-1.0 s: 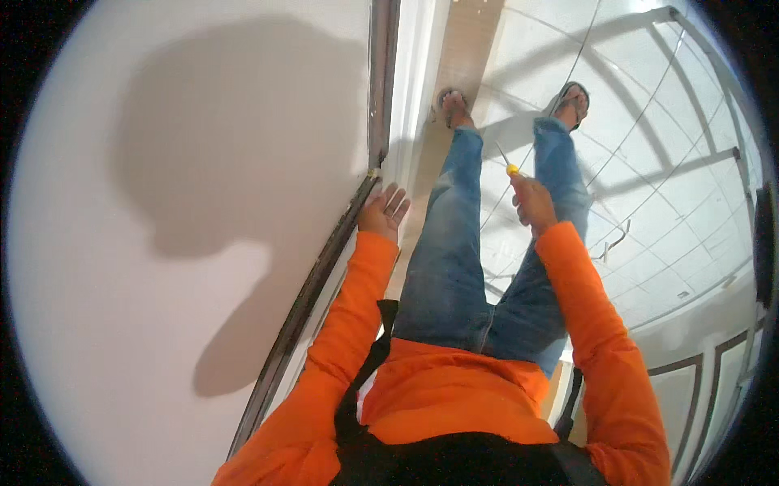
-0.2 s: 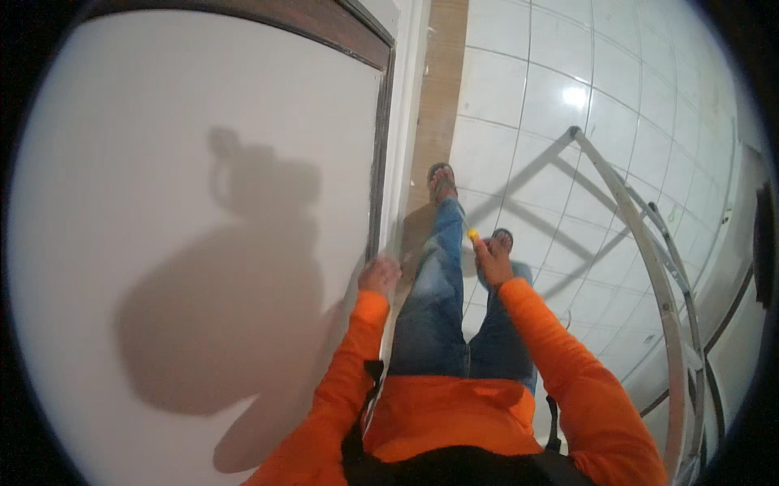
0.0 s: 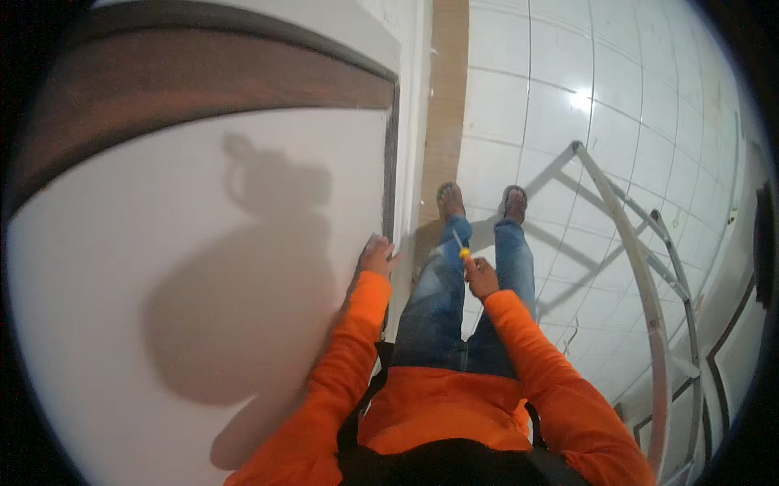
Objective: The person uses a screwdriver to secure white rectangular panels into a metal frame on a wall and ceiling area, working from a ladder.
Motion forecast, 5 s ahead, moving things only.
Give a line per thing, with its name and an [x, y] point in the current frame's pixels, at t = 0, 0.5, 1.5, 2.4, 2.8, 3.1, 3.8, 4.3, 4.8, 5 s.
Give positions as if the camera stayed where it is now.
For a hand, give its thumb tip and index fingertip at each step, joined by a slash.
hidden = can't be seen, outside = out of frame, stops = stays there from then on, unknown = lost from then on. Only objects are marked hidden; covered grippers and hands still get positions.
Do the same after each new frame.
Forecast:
red and yellow screwdriver: [465, 255] [526, 189] hidden hidden hidden hidden hidden hidden hidden hidden
left hand: [383, 243]/[383, 238] [300, 197]/[288, 176] unknown
right hand: [467, 258]/[469, 265] [522, 199]/[529, 180] [519, 141]/[507, 128] unknown

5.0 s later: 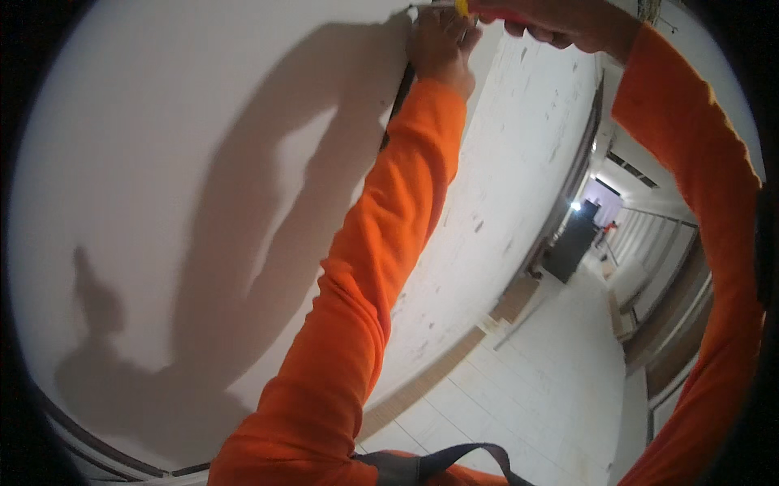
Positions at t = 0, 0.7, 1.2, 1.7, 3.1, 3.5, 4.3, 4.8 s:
red and yellow screwdriver: [465, 7] [467, 105] [482, 23] [481, 26] [496, 22] [478, 7] [481, 8] hidden
left hand: [429, 4]/[449, 1] [398, 44]/[407, 10] [391, 16]/[395, 5] [401, 12]/[401, 6] [484, 16]/[483, 14] outside/[461, 2] [426, 63]/[429, 71] [435, 81]/[432, 77]
right hand: outside/[517, 28] [485, 121]/[487, 105] [505, 39]/[501, 28] [502, 41]/[502, 28] [498, 7]/[526, 31] [498, 14]/outside [495, 13]/[505, 6] [508, 19]/outside

